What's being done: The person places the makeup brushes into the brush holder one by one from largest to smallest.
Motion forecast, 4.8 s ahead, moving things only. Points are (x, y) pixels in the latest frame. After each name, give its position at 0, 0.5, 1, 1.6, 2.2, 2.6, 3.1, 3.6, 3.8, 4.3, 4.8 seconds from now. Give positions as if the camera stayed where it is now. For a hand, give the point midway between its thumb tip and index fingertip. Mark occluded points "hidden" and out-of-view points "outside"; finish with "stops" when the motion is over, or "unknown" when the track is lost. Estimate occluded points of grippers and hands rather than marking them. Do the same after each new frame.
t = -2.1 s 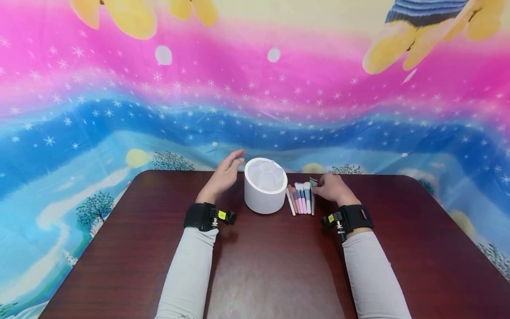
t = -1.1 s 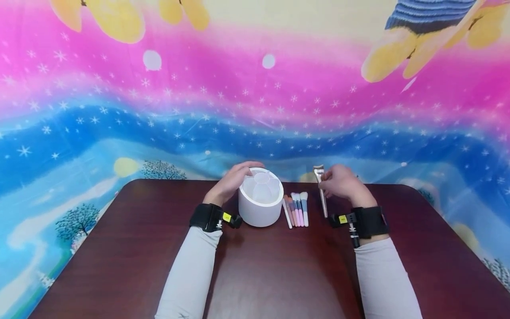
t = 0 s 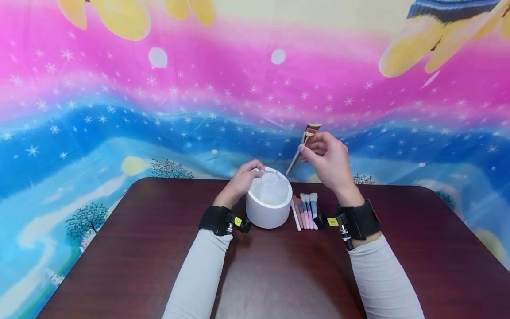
wide gold makeup brush: (303, 147) (296, 153) (292, 156) (287, 163) (286, 167) (284, 169) (283, 170) (283, 168) (276, 167) stops
right hand: (306, 144) (300, 152) (294, 156) (288, 164) (287, 167) (286, 171) (288, 173) (289, 170) (296, 162) (317, 176) (320, 202)

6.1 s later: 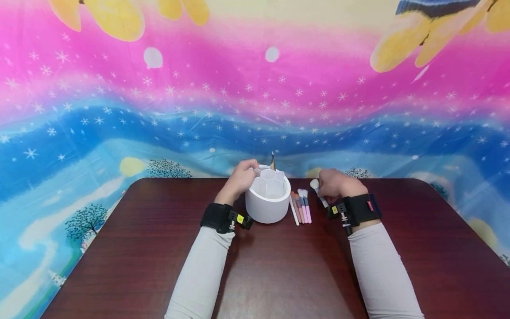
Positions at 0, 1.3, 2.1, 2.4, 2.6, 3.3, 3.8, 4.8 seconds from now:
white makeup brush with cream bristles: hidden (306, 168) (298, 161) (297, 157) (295, 156) (289, 154) (285, 159) (282, 174)

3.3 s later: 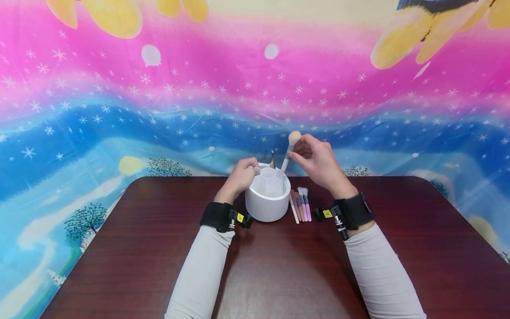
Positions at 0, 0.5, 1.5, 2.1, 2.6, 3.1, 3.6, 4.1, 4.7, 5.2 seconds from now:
white makeup brush with cream bristles: (289, 152) (284, 157) (281, 173) (274, 167) stops
pink makeup brush: (307, 205) (307, 205) (307, 205) (307, 205) (307, 205) (307, 205) (307, 205) (311, 205) (314, 198) (311, 187)
right hand: (293, 151) (287, 157) (283, 168) (290, 166) (302, 170) (311, 192) (311, 199) (313, 200) (316, 196) (311, 184)

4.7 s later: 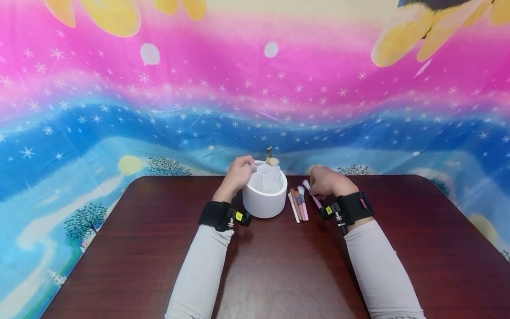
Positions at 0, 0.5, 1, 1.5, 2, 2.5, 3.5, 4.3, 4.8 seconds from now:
pink makeup brush: (314, 197) (311, 186) (309, 178) (305, 174) (300, 162) (297, 160) (288, 168) (285, 174) (282, 175)
right hand: (317, 195) (311, 183) (309, 174) (305, 167) (303, 158) (301, 157) (293, 166) (289, 173) (292, 172)

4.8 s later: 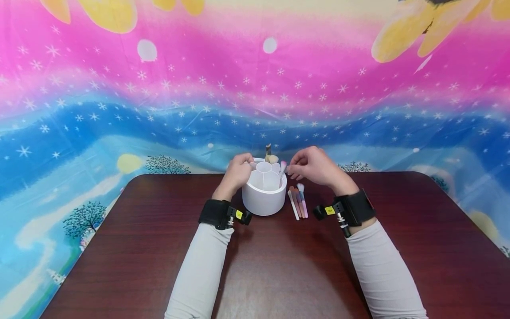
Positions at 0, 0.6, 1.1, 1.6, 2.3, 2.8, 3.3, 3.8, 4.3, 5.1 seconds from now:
pink makeup brush: (304, 201) (304, 201) (304, 201) (304, 201) (307, 199) (310, 198) (308, 192) (305, 192) (301, 182) (299, 174)
right hand: (292, 169) (296, 172) (299, 181) (304, 192) (308, 196) (309, 194) (311, 190) (304, 185) (300, 178) (299, 170)

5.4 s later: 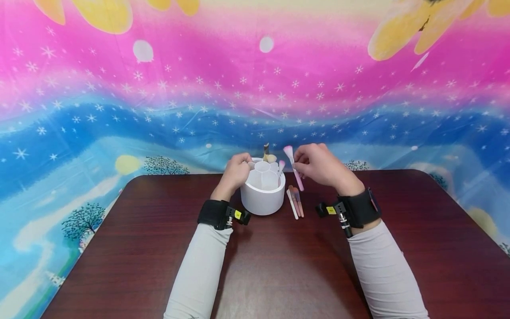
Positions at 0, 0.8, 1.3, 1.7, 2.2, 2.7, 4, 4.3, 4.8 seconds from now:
pink makeup brush: (295, 168) (289, 159) (285, 164) (284, 167) (281, 174) stops
right hand: (296, 165) (292, 158) (288, 162) (286, 166) (286, 168) (289, 166) (299, 185) (300, 191) (301, 194)

